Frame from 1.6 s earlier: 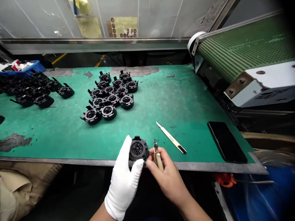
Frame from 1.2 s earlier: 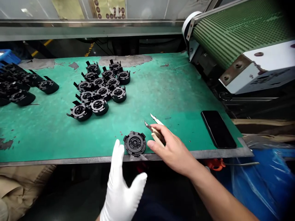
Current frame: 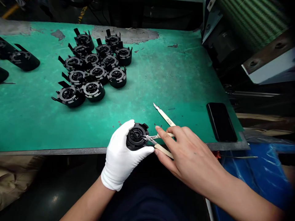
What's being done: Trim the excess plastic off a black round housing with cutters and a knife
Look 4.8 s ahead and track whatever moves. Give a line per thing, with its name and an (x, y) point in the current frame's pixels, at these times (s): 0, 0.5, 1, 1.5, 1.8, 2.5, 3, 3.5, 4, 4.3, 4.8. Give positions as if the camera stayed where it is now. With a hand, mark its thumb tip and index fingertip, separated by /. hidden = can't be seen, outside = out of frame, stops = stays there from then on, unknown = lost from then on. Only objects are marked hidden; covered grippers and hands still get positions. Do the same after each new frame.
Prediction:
cream-handled cutters: (158, 141) (157, 140) (162, 135) (157, 138) (156, 138) (159, 137) (156, 139) (156, 139) (154, 139) (159, 138) (155, 138)
right hand: (159, 150)/(157, 128) (158, 145)/(155, 129) (163, 141)/(159, 125) (159, 143)/(153, 125) (158, 142)/(153, 127) (159, 142)/(154, 124) (158, 144)/(152, 125) (159, 143)/(151, 125) (159, 141)/(153, 130) (160, 142)/(154, 125) (158, 141)/(151, 129)

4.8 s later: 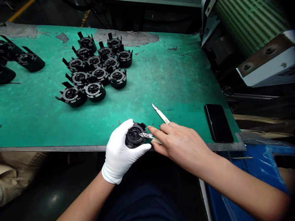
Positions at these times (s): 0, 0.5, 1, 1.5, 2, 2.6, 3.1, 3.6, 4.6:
black round plastic housing: (136, 135) (135, 136) (138, 136) (133, 136) (133, 136) (132, 136) (133, 137) (135, 136) (116, 130)
cream-handled cutters: (153, 138) (172, 108) (174, 108) stops
slim pale scalpel knife: (165, 119) (165, 119) (166, 120) (158, 142) (155, 138) (152, 146) (156, 142) (156, 126) (157, 103)
left hand: (147, 146)/(131, 123) (145, 146)/(140, 131) (146, 144)/(132, 121) (143, 148)/(126, 121) (143, 149)/(126, 122) (144, 149)/(127, 122) (143, 149)/(125, 123) (142, 143)/(127, 119) (122, 136)/(108, 114)
right hand: (155, 140)/(149, 128) (168, 107)/(172, 98) (168, 124)/(165, 114) (167, 149)/(156, 136) (163, 142)/(153, 132) (160, 148)/(150, 147) (160, 145)/(151, 136) (161, 124)/(157, 118) (157, 107)/(156, 107)

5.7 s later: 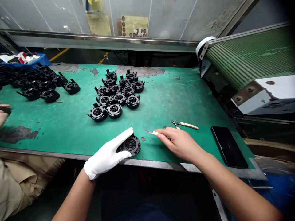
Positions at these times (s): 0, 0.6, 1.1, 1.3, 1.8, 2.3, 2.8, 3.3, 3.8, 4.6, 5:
slim pale scalpel knife: (156, 133) (145, 146) (145, 147) (145, 146) (147, 142) (144, 150) (143, 151) (145, 147) (144, 146) (157, 143) (147, 142)
left hand: (130, 151)/(131, 130) (141, 153)/(127, 131) (142, 154)/(127, 131) (142, 152)/(126, 131) (142, 153)/(127, 132) (142, 153)/(126, 132) (143, 152)/(128, 132) (142, 153)/(128, 132) (142, 153)/(128, 132) (141, 153)/(133, 146) (142, 152)/(127, 131)
right hand: (160, 134)/(155, 132) (149, 148)/(144, 143) (149, 149)/(144, 144) (148, 148)/(145, 142) (149, 144)/(152, 148) (148, 150)/(152, 159) (146, 153)/(151, 160) (149, 149)/(147, 150) (146, 149)/(148, 150) (163, 147)/(154, 141) (152, 143)/(146, 140)

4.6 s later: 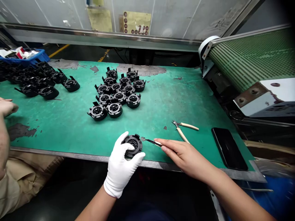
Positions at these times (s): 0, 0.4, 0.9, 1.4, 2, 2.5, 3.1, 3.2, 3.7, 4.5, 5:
black round plastic housing: (133, 145) (134, 145) (134, 146) (134, 147) (148, 150) (153, 149) (153, 148) (153, 148) (153, 150) (153, 147) (153, 147)
slim pale scalpel knife: (157, 143) (147, 142) (148, 148) (148, 152) (159, 138) (169, 152) (168, 153) (169, 153) (168, 162) (166, 141) (169, 152)
left hand: (140, 154)/(133, 147) (142, 153)/(127, 131) (142, 153)/(128, 132) (143, 154)/(128, 134) (153, 168)/(138, 147) (159, 159)/(147, 132) (159, 159)/(149, 135) (160, 160)/(149, 135) (162, 162)/(147, 137) (157, 173)/(138, 147) (160, 158)/(150, 133)
right hand: (163, 148)/(154, 141) (152, 144)/(146, 140) (153, 150)/(150, 151) (155, 156)/(149, 149) (160, 144)/(154, 137) (175, 157)/(167, 153) (175, 156)/(167, 153) (175, 158)/(168, 157) (174, 167)/(170, 172) (170, 145)/(162, 140) (174, 156)/(165, 152)

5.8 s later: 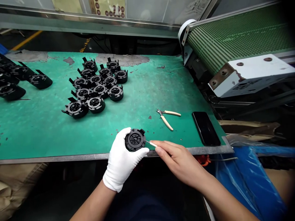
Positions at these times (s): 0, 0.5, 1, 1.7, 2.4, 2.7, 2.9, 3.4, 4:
slim pale scalpel knife: (154, 145) (148, 140) (148, 137) (153, 144) (147, 145) (145, 143) (148, 140) (150, 151) (147, 151)
left hand: (146, 147)/(131, 129) (146, 146)/(134, 129) (144, 143)/(136, 128) (149, 145)/(137, 133) (133, 151)/(131, 123) (133, 148)/(133, 124) (135, 148)/(135, 126) (145, 150)/(130, 129) (146, 152)/(131, 129)
right hand: (157, 149)/(148, 144) (154, 144)/(149, 137) (153, 140)/(148, 134) (158, 149)/(153, 142) (153, 146)/(147, 143) (151, 144)/(146, 140) (153, 142)/(149, 137) (157, 157)/(148, 147) (154, 157)/(145, 148)

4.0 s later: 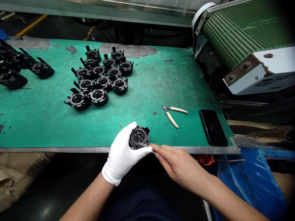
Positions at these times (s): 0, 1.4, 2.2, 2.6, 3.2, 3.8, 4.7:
black round plastic housing: (139, 138) (124, 133) (140, 139) (142, 140) (144, 140) (138, 138) (140, 138)
slim pale scalpel knife: (150, 148) hidden (155, 139) (155, 139) (153, 138) (154, 145) (151, 146)
left hand: (150, 149)/(135, 124) (123, 134)/(115, 116) (144, 145)/(136, 122) (146, 144)/(136, 124) (148, 143)/(137, 124) (147, 148)/(132, 121) (145, 150)/(140, 122)

